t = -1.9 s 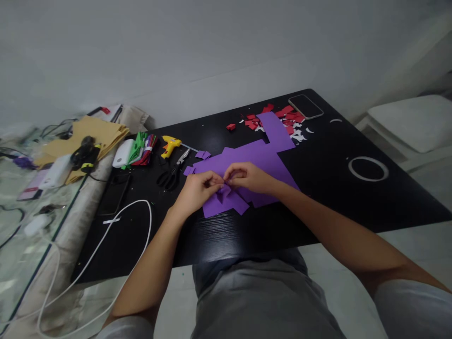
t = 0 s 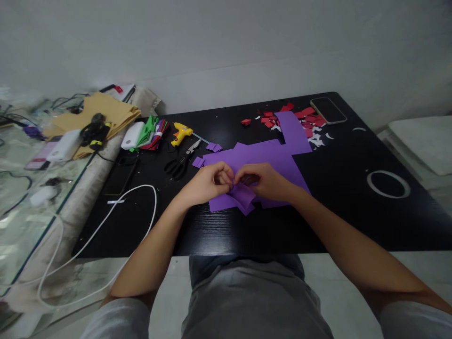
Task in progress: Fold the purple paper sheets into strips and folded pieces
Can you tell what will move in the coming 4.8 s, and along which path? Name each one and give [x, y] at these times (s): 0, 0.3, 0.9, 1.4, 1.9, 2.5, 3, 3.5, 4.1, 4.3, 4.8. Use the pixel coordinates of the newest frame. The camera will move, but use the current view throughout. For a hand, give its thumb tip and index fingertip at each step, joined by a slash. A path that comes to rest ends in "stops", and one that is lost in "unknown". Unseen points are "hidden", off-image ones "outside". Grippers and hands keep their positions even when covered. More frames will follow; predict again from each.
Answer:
creased purple paper strip: [242, 196] [242, 196] [241, 197] [240, 199] [244, 206] [245, 211] [244, 209] [238, 205] [236, 208] [236, 207] [236, 197]
left hand: [228, 189]/[233, 181] [229, 189]/[232, 179] [232, 190]/[231, 178] [232, 189]/[231, 180] [233, 193]/[235, 182] [234, 197]/[237, 186] [233, 195]/[237, 183] [231, 191]/[232, 179] [233, 197]/[234, 183] [233, 196]/[234, 181] [231, 182]/[231, 178]
right hand: [243, 186]/[236, 185] [241, 188]/[235, 187] [239, 189]/[237, 184] [241, 189]/[235, 186] [242, 195]/[236, 188] [242, 197]/[238, 195] [242, 194]/[238, 192] [243, 197]/[236, 194] [239, 198]/[235, 195] [238, 199]/[235, 195] [244, 195]/[240, 189]

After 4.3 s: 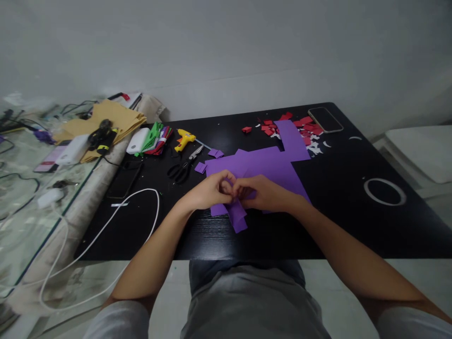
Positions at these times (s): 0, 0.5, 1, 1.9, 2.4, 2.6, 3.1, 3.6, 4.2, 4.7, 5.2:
creased purple paper strip: [237, 212] [236, 202] [239, 190] [237, 176] [235, 175] [237, 174] [238, 170] [237, 171] [237, 168] stops
left hand: [233, 201]/[235, 186] [232, 188]/[232, 184] [230, 190]/[233, 186] [236, 184]/[228, 177] [222, 176]/[231, 178] [221, 178]/[235, 180] [239, 174]/[231, 180] [237, 173]/[232, 181] [237, 172]/[231, 179] stops
right hand: [238, 204]/[236, 200] [244, 200]/[240, 194] [245, 191]/[245, 187] [240, 184]/[240, 179] [245, 165]/[244, 167] [238, 175]/[242, 179] [237, 177]/[242, 177] [237, 176]/[243, 179] [237, 175]/[243, 173] [237, 175]/[242, 174] [242, 169]/[243, 175]

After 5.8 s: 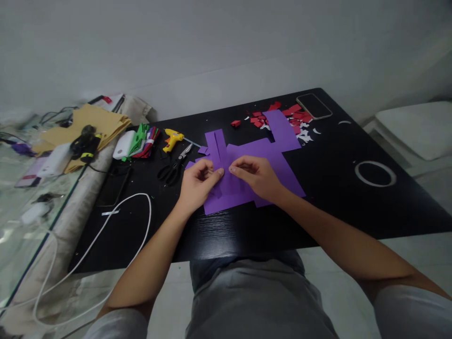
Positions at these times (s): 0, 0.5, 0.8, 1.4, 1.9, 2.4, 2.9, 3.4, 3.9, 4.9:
creased purple paper strip: [222, 164] [221, 168] [222, 168] [220, 168] [219, 168] [226, 167] [230, 169] [237, 162] [232, 166] [236, 162]
left hand: [226, 170]/[215, 176] [228, 171]/[220, 178] [229, 173]/[218, 181] [228, 172]/[220, 178] [227, 170]/[219, 176] [229, 171]/[222, 178] [228, 172]/[224, 179] [221, 167]/[217, 176] [225, 172]/[223, 176] [221, 169]/[218, 176]
right hand: [229, 169]/[231, 171] [227, 170]/[230, 171] [226, 171]/[230, 174] [226, 172]/[229, 174] [225, 173]/[230, 172] [225, 174]/[237, 175] [225, 173]/[246, 176] [231, 163]/[238, 169] [226, 170]/[245, 175] [230, 162]/[247, 169]

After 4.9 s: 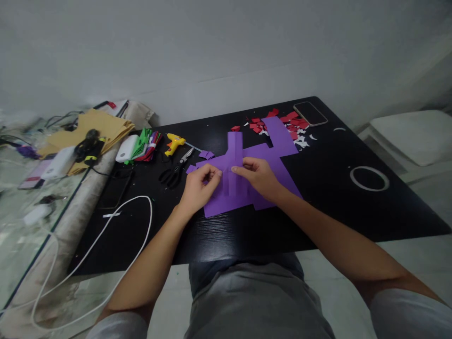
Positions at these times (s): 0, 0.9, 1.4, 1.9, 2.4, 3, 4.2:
creased purple paper strip: [235, 166] [231, 169] [228, 167] [228, 168] [232, 180] [226, 177] [229, 176]
left hand: [221, 172]/[218, 179] [226, 174]/[223, 178] [224, 171]/[219, 176] [226, 173]/[221, 179] [217, 173]/[221, 172] [214, 169]/[217, 168] [230, 179]/[221, 183]
right hand: [230, 166]/[247, 173] [226, 172]/[242, 178] [228, 169]/[231, 174] [227, 172]/[231, 177] [232, 168]/[233, 159] [226, 176]/[226, 171] [225, 177]/[230, 172]

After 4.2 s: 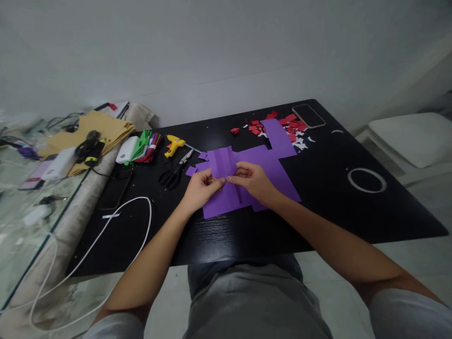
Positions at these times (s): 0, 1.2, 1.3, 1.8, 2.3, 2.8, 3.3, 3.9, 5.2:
left hand: [229, 180]/[220, 185] [222, 174]/[220, 172] [222, 173]/[220, 172] [220, 174]/[219, 172] [216, 175]/[217, 174] [219, 181]/[221, 172] [223, 176]/[218, 175] stops
right hand: [224, 178]/[229, 174] [229, 179]/[230, 174] [228, 179]/[230, 174] [231, 180]/[232, 175] [229, 178]/[228, 177] [225, 182]/[226, 183] [225, 185]/[224, 182] [225, 185]/[228, 187] [227, 183]/[228, 185]

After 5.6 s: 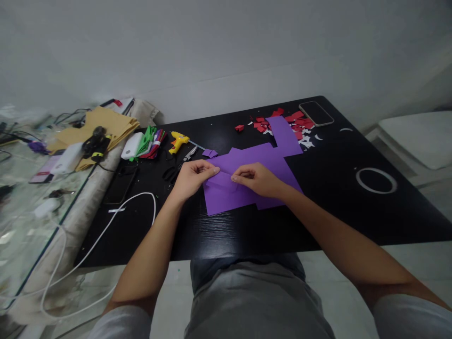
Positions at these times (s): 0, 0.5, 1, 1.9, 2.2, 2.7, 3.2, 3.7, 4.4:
creased purple paper strip: [225, 176] [226, 167] [228, 175] [232, 177] [231, 176] [230, 179] [231, 178] [231, 180] [231, 174]
left hand: [221, 170]/[216, 172] [216, 159]/[213, 164] [232, 175]/[225, 175] [227, 181]/[228, 178] [226, 180]/[226, 176] [224, 182]/[227, 180] [228, 179]/[228, 179] [229, 181]/[228, 183] [224, 176]/[223, 180]
right hand: [231, 179]/[232, 183] [234, 168]/[234, 172] [230, 178]/[234, 171] [233, 179]/[232, 174] [235, 177]/[230, 173] [232, 174]/[232, 174] [231, 180]/[231, 175] [231, 179]/[231, 178] [238, 169]/[240, 168]

